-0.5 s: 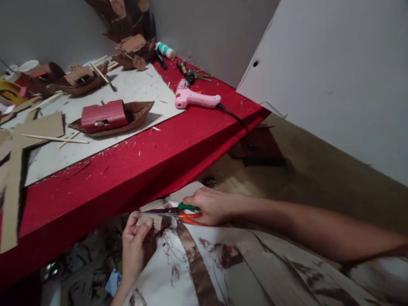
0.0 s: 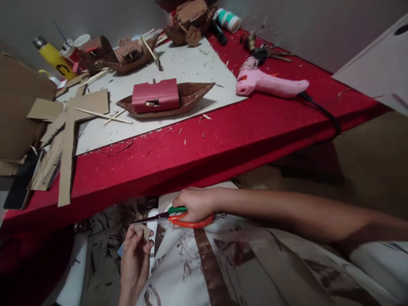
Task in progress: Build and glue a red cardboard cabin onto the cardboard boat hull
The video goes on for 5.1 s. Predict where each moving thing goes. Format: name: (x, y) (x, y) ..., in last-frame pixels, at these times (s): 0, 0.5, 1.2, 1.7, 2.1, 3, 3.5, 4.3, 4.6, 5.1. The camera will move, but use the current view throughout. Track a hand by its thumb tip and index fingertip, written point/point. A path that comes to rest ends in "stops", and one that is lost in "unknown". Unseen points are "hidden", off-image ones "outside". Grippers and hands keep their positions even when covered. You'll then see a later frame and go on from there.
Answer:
scissors with green and orange handles: (169, 215) (220, 192) (212, 194) (212, 196) (211, 196) (212, 199) (210, 200) (196, 203) (174, 209) (194, 203)
small corrugated cardboard piece: (143, 231) (162, 196) (165, 195) (164, 194) (166, 191) (170, 190) (170, 192) (164, 202) (143, 224) (143, 206)
left hand: (144, 230)/(139, 228) (172, 199)/(163, 194) (167, 198)/(169, 195) (167, 198)/(168, 198) (169, 193)/(167, 194) (171, 188)/(169, 193) (170, 189)/(168, 194) (162, 201)/(162, 206) (139, 224)/(139, 223) (139, 206)/(138, 207)
right hand: (176, 225)/(183, 218) (226, 209)/(227, 203) (220, 206)/(226, 199) (219, 204)/(228, 201) (219, 210)/(223, 205) (216, 211)/(223, 211) (213, 212)/(220, 213) (198, 215)/(210, 216) (179, 220)/(191, 214) (200, 221)/(201, 211)

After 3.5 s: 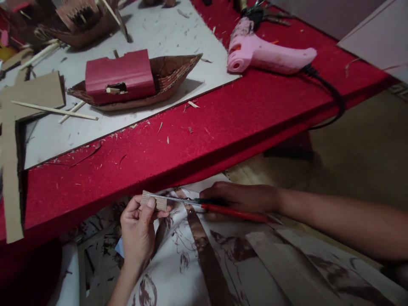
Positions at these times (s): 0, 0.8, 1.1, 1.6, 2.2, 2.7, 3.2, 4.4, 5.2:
scissors with green and orange handles: (201, 203) (187, 209) (163, 216) (184, 209) (192, 213) (195, 213) (197, 215) (191, 216) (165, 214)
small corrugated cardboard piece: (155, 201) (150, 212) (128, 240) (123, 225) (137, 227) (140, 226) (142, 225) (143, 224) (116, 243)
left hand: (154, 199)/(153, 204) (148, 212)/(148, 217) (123, 242)/(124, 239) (118, 229)/(117, 227) (134, 233)/(129, 227) (140, 232)/(135, 225) (141, 229)/(137, 225) (147, 227)/(135, 222) (116, 246)/(107, 237)
right hand: (205, 219)/(213, 216) (189, 224)/(202, 220) (169, 230)/(181, 218) (192, 232)/(192, 216) (202, 236)/(201, 209) (204, 236)/(204, 210) (206, 232)/(204, 211) (198, 232)/(202, 214) (171, 229)/(182, 214)

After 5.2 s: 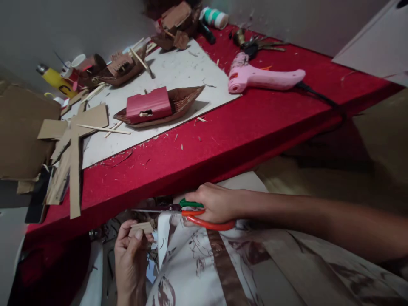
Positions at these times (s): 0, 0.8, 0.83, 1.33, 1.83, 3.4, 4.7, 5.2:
scissors with green and orange handles: (182, 210) (196, 199) (196, 200) (197, 198) (195, 198) (201, 217) (179, 62) (132, 97)
small corrugated cardboard piece: (142, 229) (133, 193) (134, 193) (135, 190) (140, 186) (152, 226) (100, 146) (52, 98)
left hand: (142, 230)/(135, 224) (132, 199)/(126, 189) (133, 199)/(126, 187) (138, 195)/(133, 191) (145, 187)/(132, 179) (147, 223)/(144, 214) (95, 143)/(91, 138) (51, 90)/(44, 89)
right hand: (187, 223)/(197, 212) (200, 218)/(204, 211) (199, 218)/(204, 211) (201, 216)/(201, 210) (198, 214)/(199, 210) (202, 238)/(213, 228) (176, 99)/(205, 96) (131, 127)/(150, 104)

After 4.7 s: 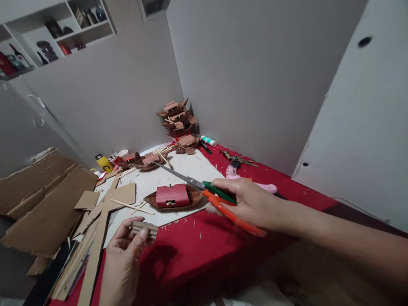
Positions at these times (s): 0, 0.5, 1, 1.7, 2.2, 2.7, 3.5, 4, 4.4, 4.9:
scissors with green and orange handles: (205, 189) (175, 200) (177, 202) (175, 205) (176, 208) (177, 210) (192, 215) (204, 235) (210, 176) (185, 166)
small corrugated cardboard piece: (146, 229) (129, 194) (129, 198) (131, 198) (130, 200) (130, 202) (149, 215) (163, 235) (157, 223) (146, 192)
left hand: (147, 229)/(138, 219) (133, 192)/(125, 187) (132, 197)/(122, 193) (134, 199)/(124, 194) (134, 202)/(123, 198) (130, 199)/(124, 196) (150, 215)/(143, 211) (161, 230)/(153, 225) (151, 218)/(150, 208) (145, 190)/(140, 189)
right hand: (205, 210)/(222, 209) (173, 221)/(186, 205) (177, 214)/(185, 202) (177, 216)/(185, 206) (179, 220)/(185, 209) (181, 218)/(191, 213) (198, 231)/(211, 220) (212, 253)/(225, 243) (212, 187)/(224, 186) (192, 167)/(193, 160)

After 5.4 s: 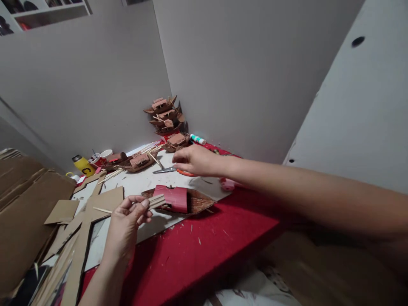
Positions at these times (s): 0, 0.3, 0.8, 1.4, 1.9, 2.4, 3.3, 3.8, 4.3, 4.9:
small corrugated cardboard piece: (155, 201) (164, 201) (167, 201) (169, 196) (167, 207) (168, 207) (169, 206) (170, 205) (148, 198) (152, 201)
pink hot glue gun: (229, 184) (229, 184) (229, 184) (229, 184) (229, 184) (229, 184) (229, 184) (236, 181) (220, 189) (192, 203)
left hand: (149, 201)/(144, 200) (157, 200)/(152, 196) (150, 194)/(146, 192) (156, 196)/(149, 192) (159, 202)/(155, 195) (163, 202)/(155, 191) (164, 199)/(155, 190) (166, 215)/(164, 198) (152, 202)/(150, 199) (157, 202)/(155, 208)
right hand: (176, 168)/(175, 167) (173, 208)/(165, 201) (176, 206)/(175, 207) (177, 195)/(176, 200) (178, 204)/(177, 207) (181, 206)/(179, 208) (219, 187)/(212, 181) (246, 186)/(241, 182) unknown

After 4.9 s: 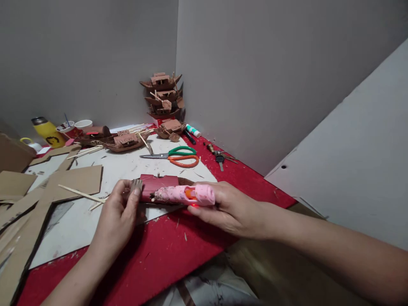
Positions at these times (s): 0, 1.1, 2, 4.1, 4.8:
pink hot glue gun: (188, 196) (193, 197) (188, 196) hidden (202, 195)
right hand: (190, 211)/(193, 213) (195, 210)/(193, 212) (187, 211)/(178, 202) unknown

